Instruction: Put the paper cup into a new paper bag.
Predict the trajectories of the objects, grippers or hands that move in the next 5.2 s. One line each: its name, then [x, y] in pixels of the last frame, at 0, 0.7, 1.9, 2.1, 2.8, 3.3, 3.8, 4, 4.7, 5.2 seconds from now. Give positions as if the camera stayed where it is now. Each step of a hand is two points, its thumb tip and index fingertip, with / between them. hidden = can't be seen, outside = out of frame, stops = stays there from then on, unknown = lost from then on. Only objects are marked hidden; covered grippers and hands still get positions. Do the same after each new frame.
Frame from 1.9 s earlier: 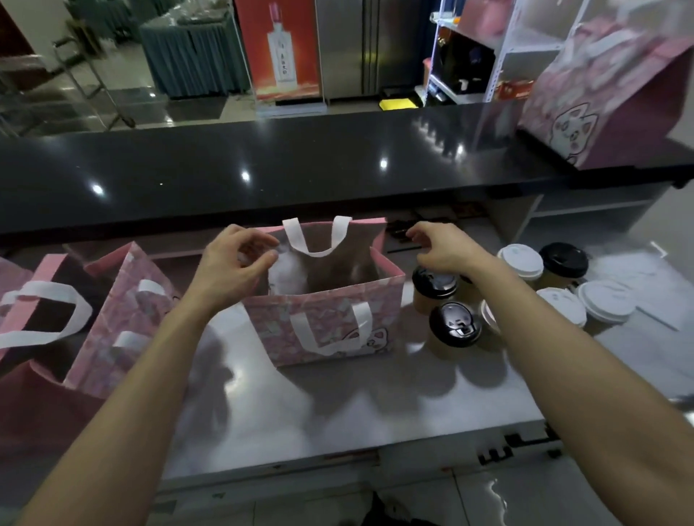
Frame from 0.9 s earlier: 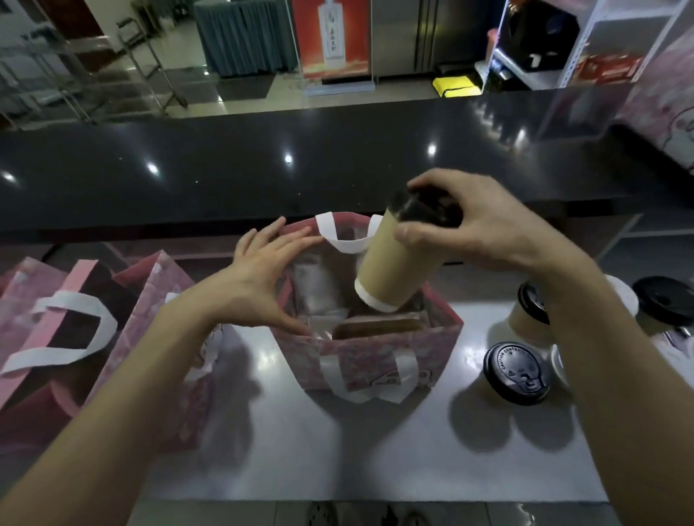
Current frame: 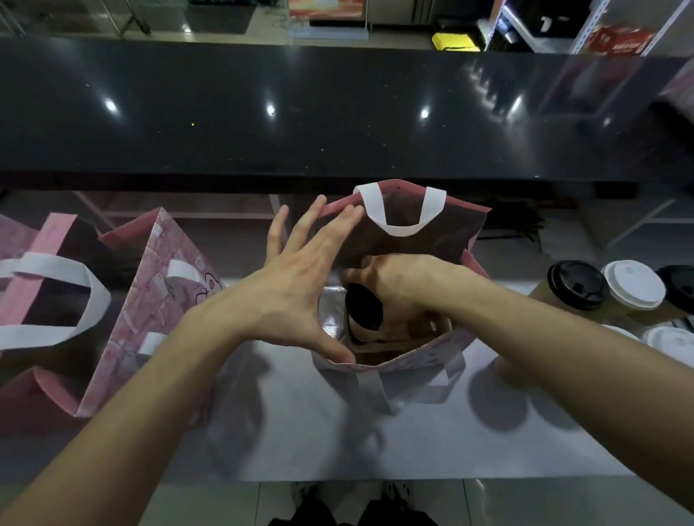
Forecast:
paper cup with black lid: [367, 309] [352, 298] [367, 301] [367, 301] [367, 301] [367, 301] [367, 301] [367, 301] hidden hidden
paper cup with black lid: [514, 372] hidden [579, 254] [551, 209] [404, 277] [408, 299] [407, 305] [412, 308] [480, 322] [480, 322]
left hand: [357, 361]/[359, 207] [363, 324]/[366, 223] [486, 262]/[481, 233] [403, 281]/[398, 254] [387, 340]/[387, 214] [386, 336]/[382, 213] [388, 336]/[385, 215] [388, 341]/[388, 218] [473, 305]/[474, 245] outside/[690, 304]
right hand: [381, 330]/[341, 272] [362, 329]/[334, 253] [567, 262]/[554, 215] [549, 195]/[514, 144] [415, 304]/[383, 233] [419, 292]/[384, 246] [414, 297]/[391, 261] [417, 304]/[395, 263] [547, 291]/[544, 228] outside

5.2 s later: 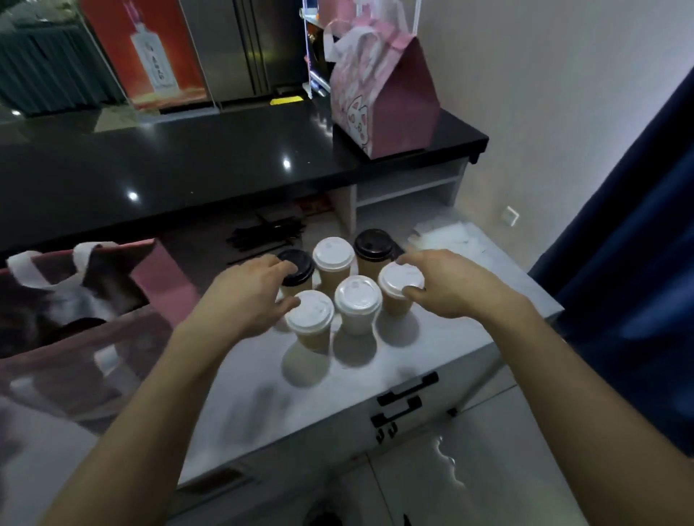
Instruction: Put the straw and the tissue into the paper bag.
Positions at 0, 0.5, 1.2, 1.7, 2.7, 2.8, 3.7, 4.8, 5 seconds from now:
wrapped black straws: hidden [409, 258] [423, 238] [425, 214] [422, 199] [427, 196] [423, 198] [427, 199] [432, 193]
white folded tissue: hidden hidden [471, 232] [471, 232] [466, 206] [469, 213] [459, 214] [466, 217] [471, 210]
white folded tissue: hidden hidden [469, 273] [469, 273] [469, 273] [469, 273] [466, 270] [469, 207] [466, 195]
left hand: [304, 292]/[298, 256] [365, 244]/[358, 227] [398, 217]/[390, 212] [429, 209]/[425, 223] [436, 207]/[430, 208] [448, 207]/[432, 197] [435, 209]/[427, 213] [439, 215]/[434, 214] [444, 210]/[440, 205]
right hand: [405, 289]/[398, 266] [424, 266]/[426, 267] [428, 255]/[428, 258] [441, 240]/[441, 241] [464, 212]/[466, 212] [464, 212]/[466, 211] [473, 276]/[474, 278] [471, 204]/[467, 206] [470, 195]/[468, 200]

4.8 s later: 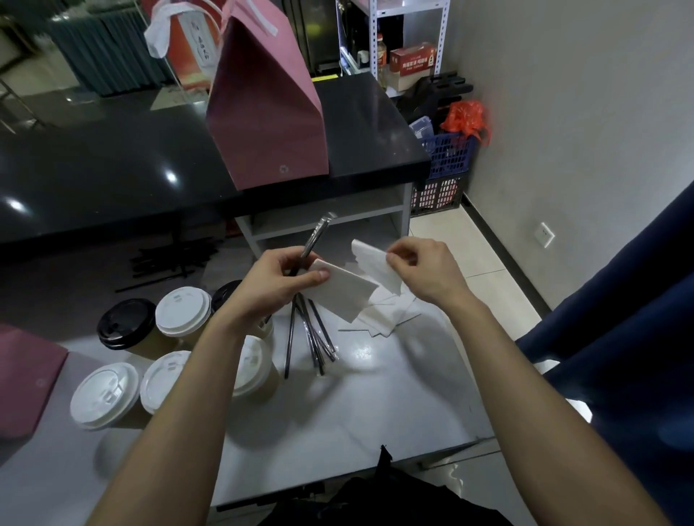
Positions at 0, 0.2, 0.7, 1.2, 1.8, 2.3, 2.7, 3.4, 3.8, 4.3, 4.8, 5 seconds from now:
pink cat-print bag: [27, 380] [27, 380] [27, 380] [27, 380] [27, 380] [27, 380] [27, 380] [27, 380] [27, 380] [27, 380] outside outside
wrapped black straws: [307, 252] [313, 244] [300, 231] [252, 244] [111, 244] outside outside outside hidden hidden hidden hidden
white folded tissue: [342, 289] [349, 280] [344, 265] [294, 250] [128, 271] outside outside hidden hidden hidden hidden hidden
white folded tissue: [376, 265] [365, 251] [349, 263] [299, 248] [150, 267] outside outside hidden hidden hidden hidden hidden
left hand: [324, 274]/[321, 271] [330, 268]/[329, 260] [327, 248]/[325, 250] [247, 226]/[269, 235] [132, 234]/[137, 244] outside outside outside outside outside outside outside
right hand: [389, 257]/[386, 257] [383, 246]/[379, 252] [362, 243]/[358, 252] [313, 247]/[312, 248] [135, 286]/[157, 281] outside outside outside outside outside outside outside

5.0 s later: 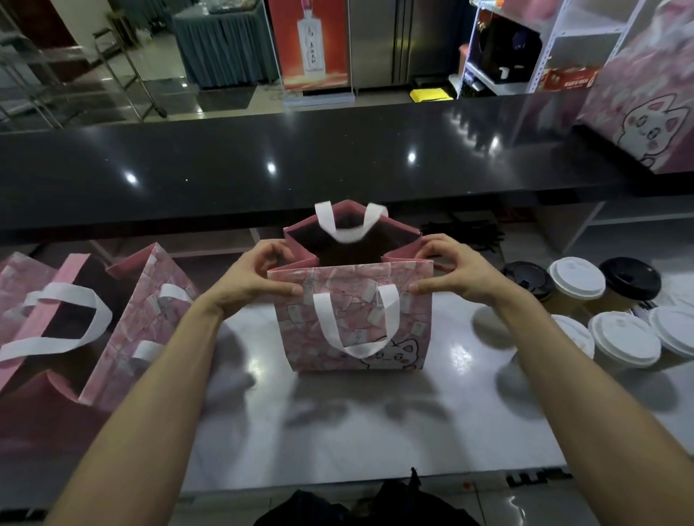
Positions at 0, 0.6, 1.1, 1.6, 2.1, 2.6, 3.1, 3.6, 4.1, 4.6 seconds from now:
pink cat-print bag: [351, 300] [357, 310] [357, 310] [356, 308] [355, 308] [356, 313] [355, 318] [355, 322] stops
left hand: [301, 294]/[290, 265] [306, 281]/[293, 263] [302, 279]/[293, 260] [287, 270]/[289, 254] [295, 279]/[288, 268] [303, 267]/[299, 261] [303, 275]/[297, 271] [312, 245]/[313, 247] [350, 281]/[341, 277] [351, 280]/[345, 279]
right hand: [411, 289]/[414, 267] [409, 282]/[406, 253] [409, 275]/[405, 245] [414, 265]/[408, 251] [412, 272]/[414, 259] [403, 272]/[409, 265] [407, 282]/[414, 277] [384, 235]/[389, 244] [357, 279]/[369, 279] [358, 286]/[366, 284]

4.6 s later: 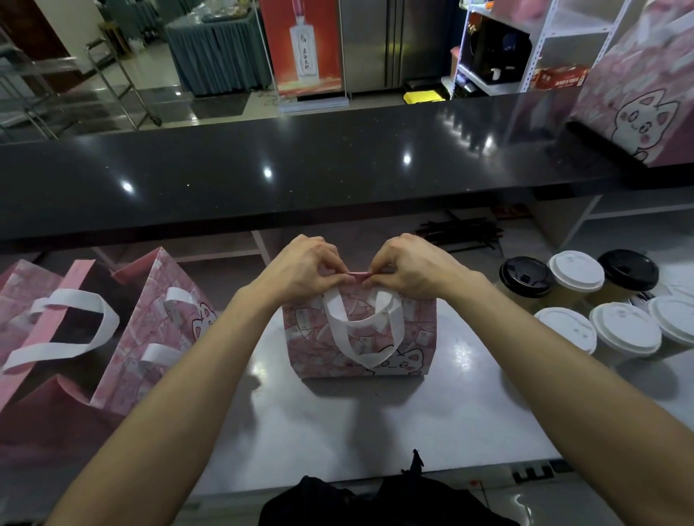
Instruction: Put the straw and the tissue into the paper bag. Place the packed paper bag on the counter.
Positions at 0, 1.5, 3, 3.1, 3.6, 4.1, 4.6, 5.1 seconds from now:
pink cat-print bag: [360, 324] [360, 315] [439, 278] [490, 228] [628, 82] [593, 104] [616, 98] [626, 95]
left hand: [355, 278]/[349, 278] [297, 256]/[307, 243] [405, 354]/[388, 290] [449, 314]/[433, 241] [608, 162]/[579, 73] [562, 167]/[529, 111] [579, 157]/[547, 105] [586, 153]/[557, 103]
right hand: [363, 284]/[370, 282] [419, 283]/[427, 292] [465, 359]/[495, 257] [497, 317]/[539, 210] [594, 164]/[632, 82] [591, 183]/[611, 123] [606, 232]/[597, 207] [608, 230]/[599, 204]

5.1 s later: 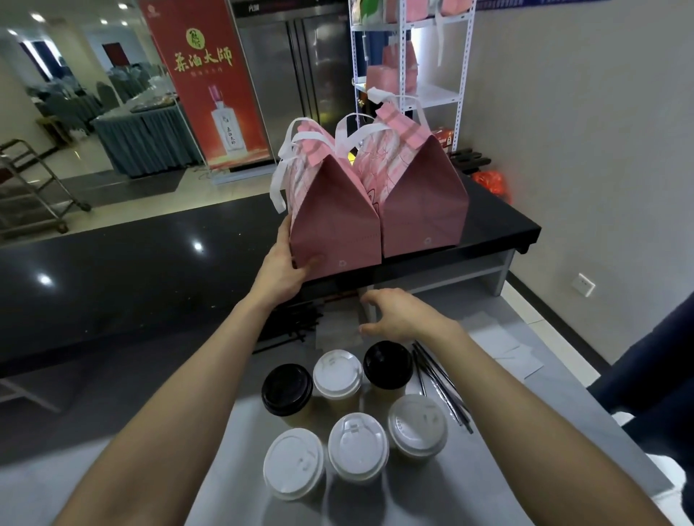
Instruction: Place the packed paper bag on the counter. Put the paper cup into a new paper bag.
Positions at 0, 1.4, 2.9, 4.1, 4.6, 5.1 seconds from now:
pink cat-print bag: outside outside [142, 469] [164, 471] stops
paper cup with black lid: [288, 395] [288, 395] [288, 395] [176, 346] [154, 413] [145, 451]
left hand: [324, 255]/[292, 211] outside outside/[2, 429] [94, 465]/[99, 428] [75, 511]/[107, 369] [69, 519]/[100, 359]
right hand: [359, 328]/[364, 295] outside [172, 430]/[172, 460] [108, 340]/[164, 293] [89, 420]/[130, 363] [123, 482]/[103, 427]

